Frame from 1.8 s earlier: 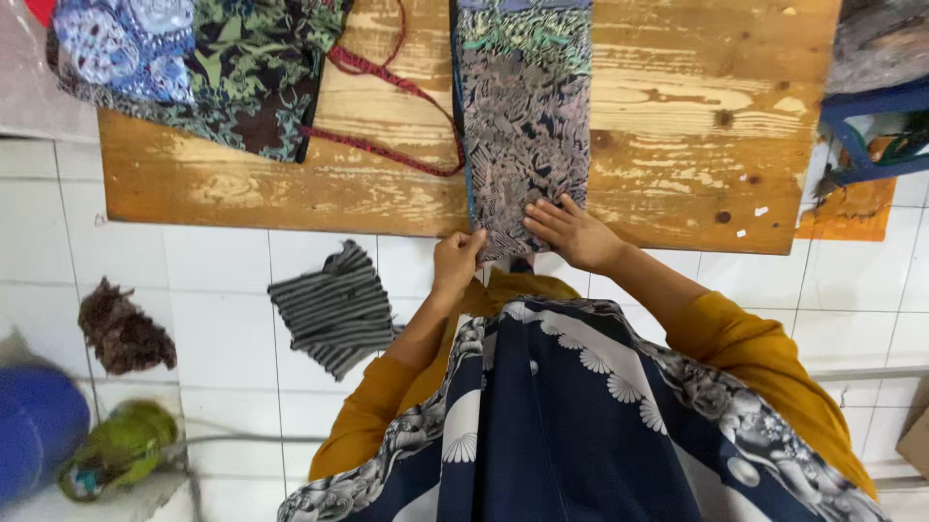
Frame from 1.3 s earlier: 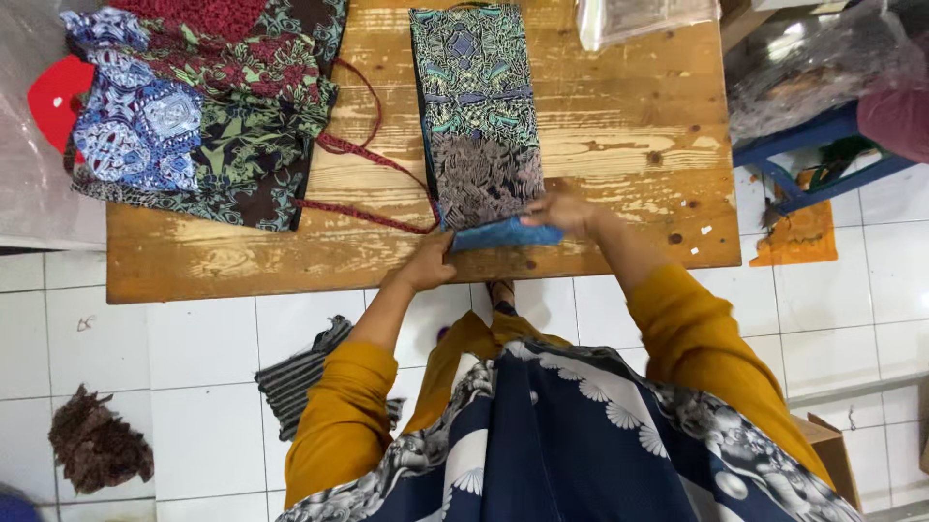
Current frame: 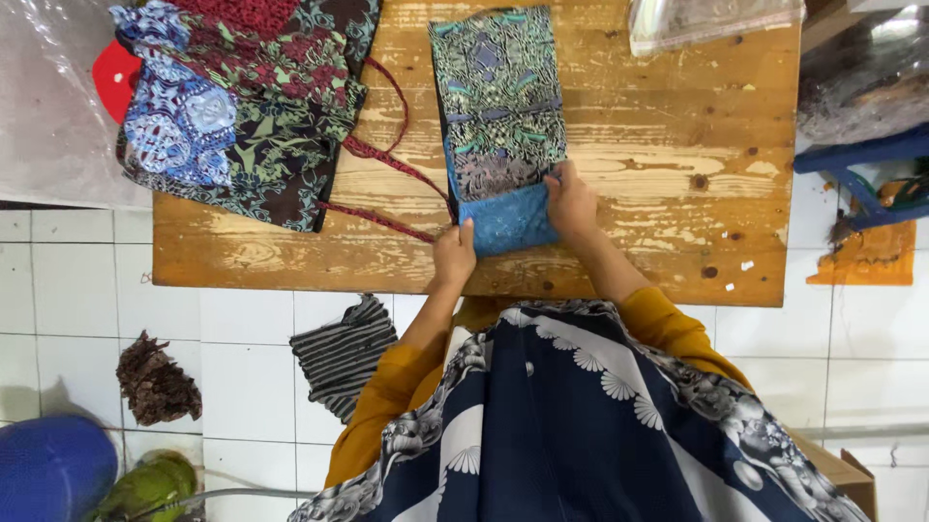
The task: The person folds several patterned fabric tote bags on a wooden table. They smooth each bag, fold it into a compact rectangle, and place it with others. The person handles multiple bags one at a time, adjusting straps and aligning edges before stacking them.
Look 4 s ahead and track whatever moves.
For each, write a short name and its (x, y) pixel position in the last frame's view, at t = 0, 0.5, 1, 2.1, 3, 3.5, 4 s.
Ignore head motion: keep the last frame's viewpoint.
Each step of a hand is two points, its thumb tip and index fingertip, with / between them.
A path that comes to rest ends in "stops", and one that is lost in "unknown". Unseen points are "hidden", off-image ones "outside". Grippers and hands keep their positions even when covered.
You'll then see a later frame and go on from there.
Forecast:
blue and green patterned tote bag: (501, 133) (506, 136) (506, 138) (491, 129) (497, 159) (505, 171) (503, 163)
left hand: (469, 223)/(464, 239) (477, 214)/(468, 220) (470, 249)/(484, 220) (459, 201)/(457, 160) (481, 209)/(508, 145) (494, 202)/(455, 153) (487, 193)/(479, 154)
right hand: (550, 182)/(553, 177) (540, 249)/(536, 200) (554, 248)/(544, 211) (507, 209)/(496, 175) (508, 114)/(475, 98) (515, 175)/(496, 146) (520, 159)/(500, 129)

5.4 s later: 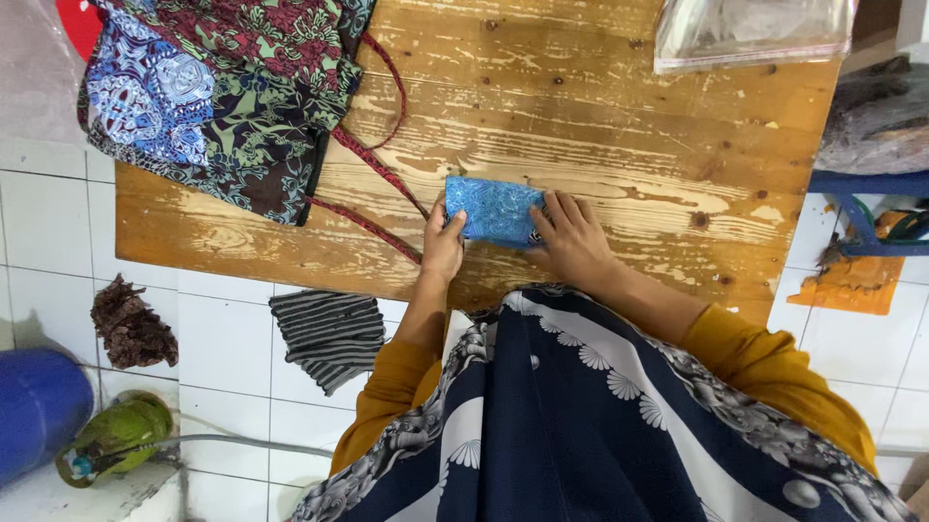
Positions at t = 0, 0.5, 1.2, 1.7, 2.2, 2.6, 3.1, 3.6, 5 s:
blue and green patterned tote bag: (496, 212) (520, 214) (506, 224) (522, 198) (522, 223) (522, 185) (501, 181) (505, 185) (537, 226)
left hand: (464, 214)/(460, 195) (493, 225)/(482, 191) (470, 229)/(463, 208) (473, 214)/(478, 187) (496, 228)/(489, 202) (473, 194)/(451, 157) (482, 197)/(474, 184) (488, 200)/(479, 192) (507, 201)/(502, 189)
right hand: (537, 251)/(533, 205) (530, 265)/(530, 229) (562, 234)/(555, 207) (558, 209)/(567, 201) (559, 200)/(544, 169) (565, 207)/(560, 189) (511, 223)/(524, 185) (524, 221)/(507, 190) (534, 207)/(549, 151)

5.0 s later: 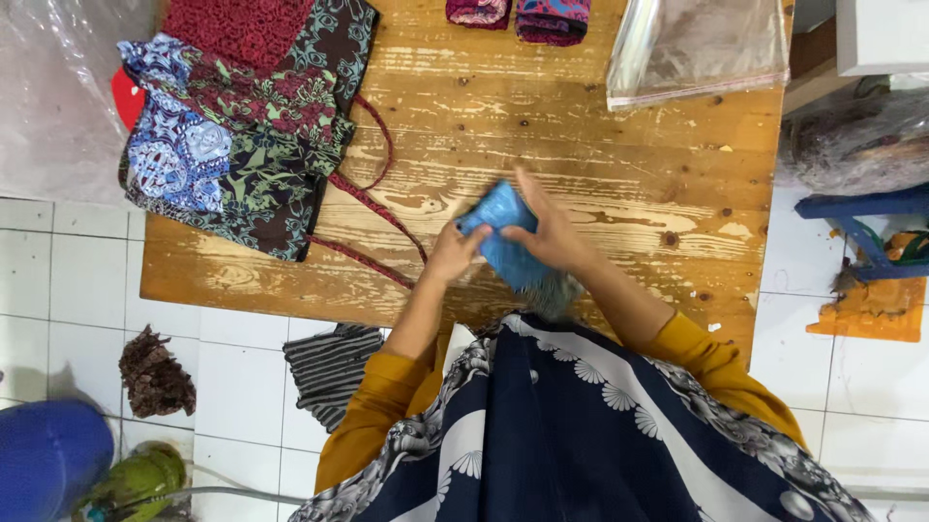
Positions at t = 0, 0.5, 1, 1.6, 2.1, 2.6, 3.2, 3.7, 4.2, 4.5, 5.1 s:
blue and green patterned tote bag: (515, 246) (506, 245) (501, 255) (476, 212) (493, 210) (507, 258) (517, 233) (508, 238) (505, 234) (509, 233) (516, 237)
left hand: (487, 225)/(485, 215) (476, 210)/(483, 198) (468, 202)/(477, 198) (444, 179)/(435, 174) (465, 192)/(471, 178) (492, 218)/(499, 167) (479, 222)/(475, 204) (479, 230)/(478, 218) (478, 214)/(479, 212) (475, 214)/(475, 208) (513, 233)/(508, 196)
right hand: (510, 228)/(521, 178) (512, 200)/(506, 181) (500, 201)/(501, 191) (493, 231)/(500, 221) (481, 224)/(477, 210) (502, 254)/(492, 245) (537, 224)/(543, 195) (537, 242)/(547, 232) (534, 234)/(545, 224) (541, 224)/(541, 212) (542, 227)/(545, 211)

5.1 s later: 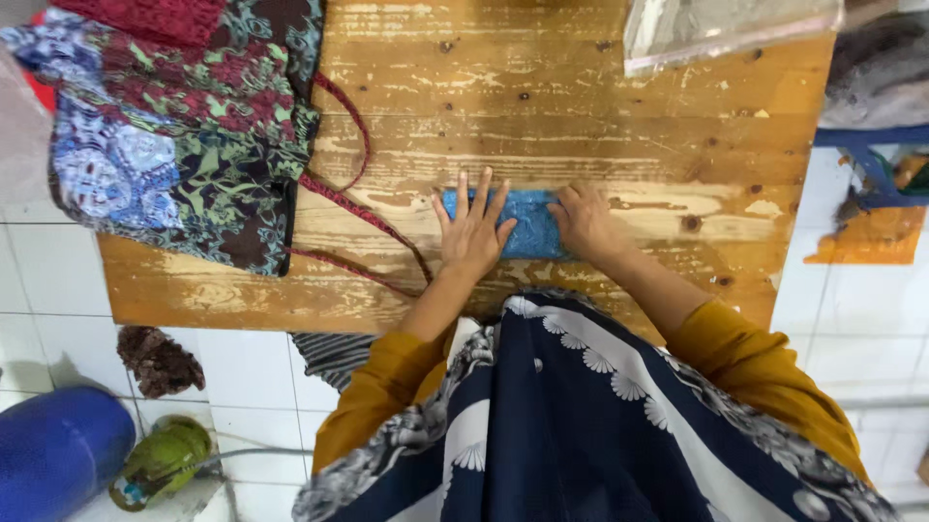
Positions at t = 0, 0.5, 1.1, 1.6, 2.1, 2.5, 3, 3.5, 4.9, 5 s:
blue and green patterned tote bag: (520, 225) (521, 226) (513, 227) (503, 143) (508, 194) (509, 201) (509, 229) (499, 232) outside outside
left hand: (515, 220)/(507, 178) (515, 230)/(497, 187) (502, 218)/(496, 189) (519, 217)/(472, 156) (514, 255)/(477, 208) (502, 204)/(470, 167) (487, 182)/(490, 173) (486, 185)/(483, 173) (641, 10)/outside (641, 13)/outside
right hand: (548, 212)/(550, 192) (541, 223)/(543, 185) (542, 228)/(538, 184) (518, 182)/(513, 182) (512, 164)/(523, 160) (515, 174)/(541, 149) (499, 198)/(494, 183) (500, 183)/(509, 172) outside outside

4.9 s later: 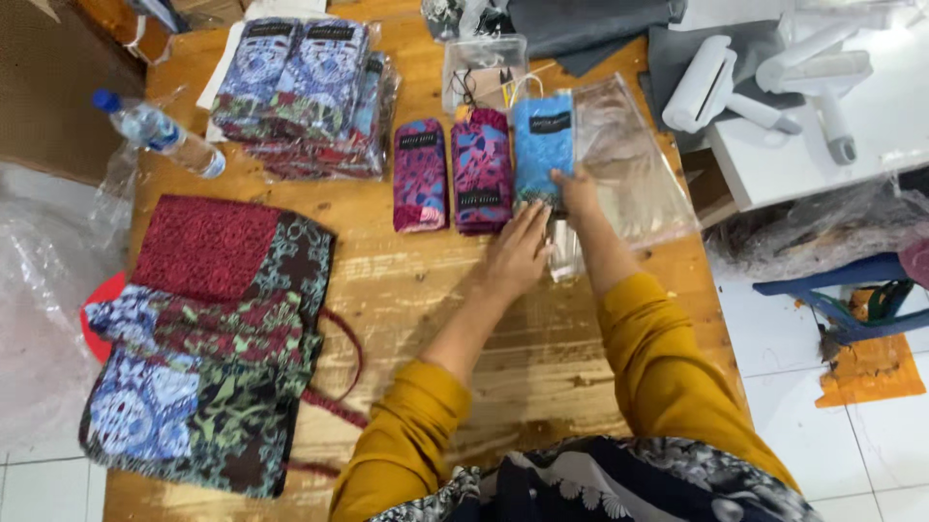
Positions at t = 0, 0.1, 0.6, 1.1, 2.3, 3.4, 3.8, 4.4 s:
blue and green patterned tote bag: (543, 151) (535, 159) (523, 140) (533, 169) stops
blue, green and maroon patchwork tote bag: (200, 371) (200, 371) (200, 371) (200, 371) (200, 356) (240, 319) (378, 394) (330, 440)
left hand: (553, 248)/(547, 206) (558, 242)/(550, 199) (553, 249)/(540, 206) (540, 342)/(547, 313) (243, 462)/(236, 446) (269, 410)/(296, 407) (318, 442)/(315, 421) (246, 496)/(248, 463)
right hand: (553, 173)/(553, 167) (544, 178)/(546, 172) (519, 160)/(523, 126) (532, 149)/(531, 123) (290, 336)/(294, 299) (319, 274)/(332, 251) (463, 388)/(455, 380) (416, 393)/(394, 372)

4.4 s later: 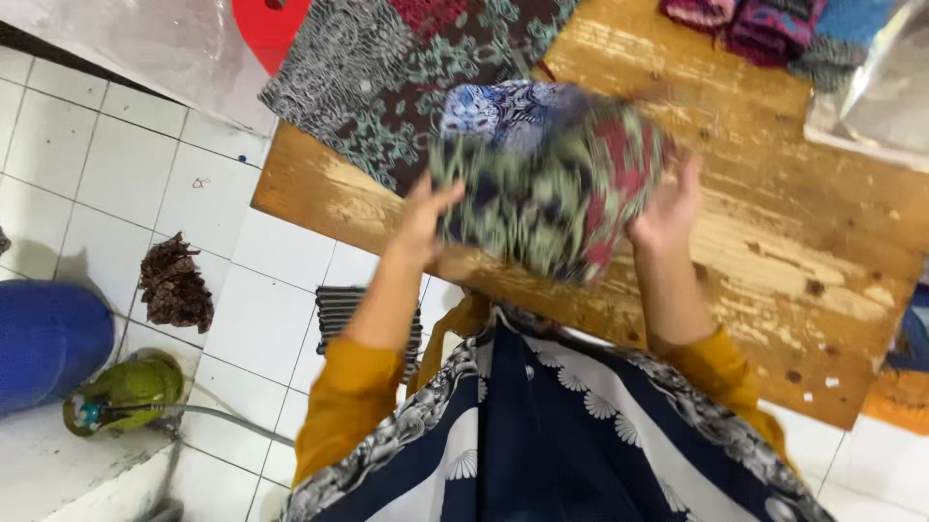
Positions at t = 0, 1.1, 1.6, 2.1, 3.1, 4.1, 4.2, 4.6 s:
blue, green and maroon patchwork tote bag: (549, 181) (581, 125) (734, 129) outside (662, 249) (704, 226) (706, 219) (673, 221)
left hand: (459, 191)/(438, 175) (539, 148)/(551, 60) outside (499, 123)/(506, 132) (625, 75)/(629, 59) (619, 69)/(610, 52) (624, 154)/(644, 133) (586, 213)/(592, 180)
right hand: (700, 158)/(664, 135) (550, 240)/(565, 222) unknown

